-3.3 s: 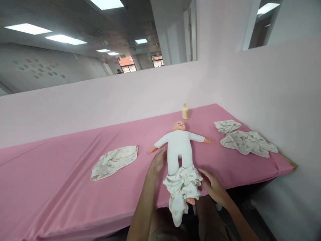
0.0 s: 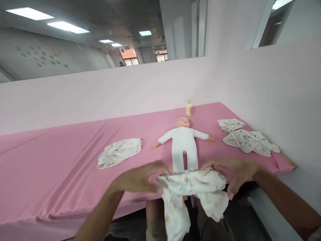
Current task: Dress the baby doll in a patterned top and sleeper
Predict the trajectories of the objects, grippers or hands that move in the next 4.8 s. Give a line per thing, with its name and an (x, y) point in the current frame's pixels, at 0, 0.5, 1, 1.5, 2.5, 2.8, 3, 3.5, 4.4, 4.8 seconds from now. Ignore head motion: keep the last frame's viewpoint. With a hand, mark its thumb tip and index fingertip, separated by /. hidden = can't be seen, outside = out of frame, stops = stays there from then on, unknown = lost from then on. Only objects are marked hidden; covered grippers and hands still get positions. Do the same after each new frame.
white patterned baby pants: (190, 191) (189, 147) (195, 148) (194, 132) (181, 172) (179, 188) (177, 173) (179, 188) (169, 167) (164, 176)
left hand: (165, 190)/(169, 180) (168, 104)/(162, 117) (205, 113)/(205, 109) (185, 148)/(174, 118) (173, 159)/(172, 144) (176, 169)/(176, 163) (177, 170)/(177, 162) (176, 164)/(177, 156) (156, 164)/(163, 157) (152, 153)/(156, 152)
right hand: (216, 166)/(212, 160) (205, 105)/(204, 104) (189, 123)/(188, 105) (192, 98)/(188, 92) (194, 147)/(193, 150) (193, 154)/(186, 168) (196, 141)/(189, 133) (184, 158)/(179, 164) (185, 154)/(179, 155) (183, 144)/(173, 150)

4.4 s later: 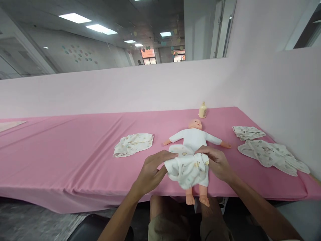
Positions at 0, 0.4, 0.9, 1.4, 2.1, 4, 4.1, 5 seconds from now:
white patterned baby pants: (187, 168) (181, 176) (176, 168) (160, 161) (143, 164) (135, 171) stops
white patterned baby top: (272, 156) (272, 156) (272, 156) (272, 156) (272, 156) (240, 119) (263, 124) (187, 153)
left hand: (171, 162)/(178, 156) (167, 150)/(170, 150) (156, 149)/(164, 142) (151, 162)/(154, 152) (146, 180)/(150, 169) (224, 135)/(217, 121) unknown
right hand: (201, 157)/(194, 157) (199, 146)/(187, 151) (177, 167)/(175, 164) (184, 164)/(181, 155) (211, 167)/(209, 165) (266, 62)/(250, 74) (276, 57)/(258, 69) (227, 134)/(224, 125)

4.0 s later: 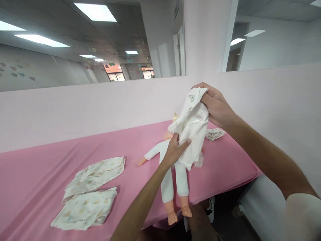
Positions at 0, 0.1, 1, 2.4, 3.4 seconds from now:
white patterned baby top: (192, 127) (194, 131) (152, 169) (156, 158) (166, 156)
right hand: (196, 87)/(190, 94) (198, 85)/(193, 92) (193, 140)/(191, 132) (190, 131)/(189, 133) (162, 125)/(159, 120)

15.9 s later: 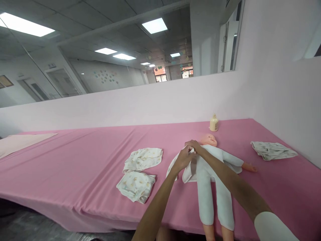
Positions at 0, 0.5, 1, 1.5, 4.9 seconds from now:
white patterned baby top: (187, 167) (186, 158) (190, 153) (192, 153) hidden
left hand: (194, 152)/(192, 154) (192, 176)/(193, 177) (228, 156)/(230, 150) (225, 157)/(228, 151) (232, 147)/(228, 147)
right hand: (187, 142)/(188, 144) (197, 145)/(194, 146) (255, 175)/(253, 178) (239, 181)/(242, 185) unknown

